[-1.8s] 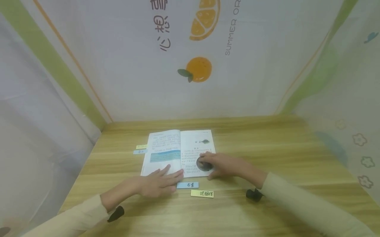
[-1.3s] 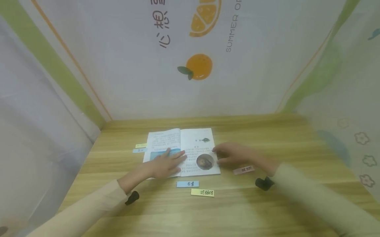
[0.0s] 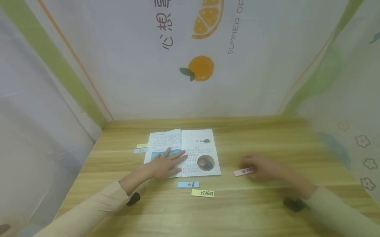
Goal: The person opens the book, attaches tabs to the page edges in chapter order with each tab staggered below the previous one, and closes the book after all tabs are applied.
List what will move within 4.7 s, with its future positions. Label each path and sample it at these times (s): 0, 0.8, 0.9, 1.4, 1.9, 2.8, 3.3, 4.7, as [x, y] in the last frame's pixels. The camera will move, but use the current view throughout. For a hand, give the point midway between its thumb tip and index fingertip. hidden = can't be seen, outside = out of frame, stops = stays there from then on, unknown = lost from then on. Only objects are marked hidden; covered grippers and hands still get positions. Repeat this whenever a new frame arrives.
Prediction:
pink sticky tab pad: [244, 172] [242, 169] [242, 168] [233, 160] [223, 157] [209, 156] [205, 154] [200, 153]
right hand: [241, 173] [242, 171] [242, 170] [233, 162] [223, 161] [208, 159] [202, 157] [201, 157]

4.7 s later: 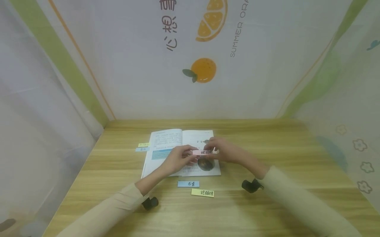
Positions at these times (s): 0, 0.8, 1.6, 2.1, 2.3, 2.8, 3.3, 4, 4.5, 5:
pink sticky tab pad: [201, 153] [203, 154] [203, 153] [203, 157] [203, 157] [202, 161] [218, 177] [218, 187] stops
single pink sticky tab: hidden hidden hidden [205, 154] [205, 153] [206, 146] [223, 138] [226, 144] [223, 143] [223, 145]
left hand: [195, 155] [196, 158] [196, 155] [199, 158] [198, 159] [198, 163] [213, 177] [205, 174] [194, 167] [198, 162]
right hand: [202, 157] [203, 158] [205, 155] [201, 152] [200, 151] [208, 146] [223, 138] [226, 144] [224, 143] [223, 146]

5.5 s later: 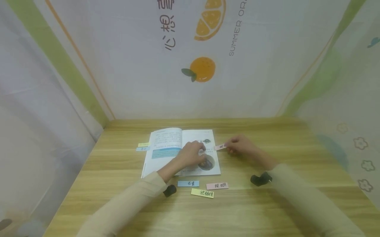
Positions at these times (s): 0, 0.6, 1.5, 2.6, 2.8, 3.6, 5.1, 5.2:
left hand: [203, 154] [208, 147] [209, 148] [188, 160] [185, 161] [174, 167] stops
right hand: [222, 147] [223, 148] [223, 150] [200, 165] [201, 170] [204, 170] stops

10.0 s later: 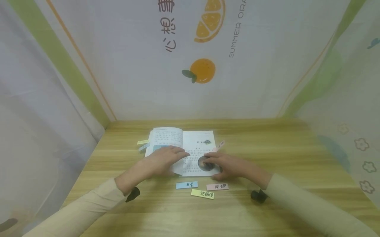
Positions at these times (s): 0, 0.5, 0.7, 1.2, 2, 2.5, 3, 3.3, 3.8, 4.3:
left hand: [179, 165] [181, 165] [181, 165] [182, 164] [182, 163] [183, 164] [184, 164] [185, 164] [186, 164] [188, 160]

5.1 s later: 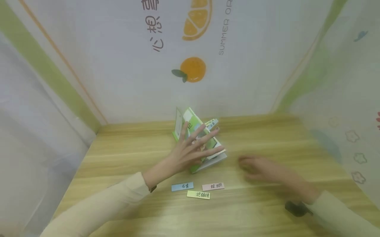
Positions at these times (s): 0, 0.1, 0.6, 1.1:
green illustrated paperback book: hidden [200, 143] [200, 145] [196, 152]
single pink sticky tab: hidden hidden [218, 128] [218, 139]

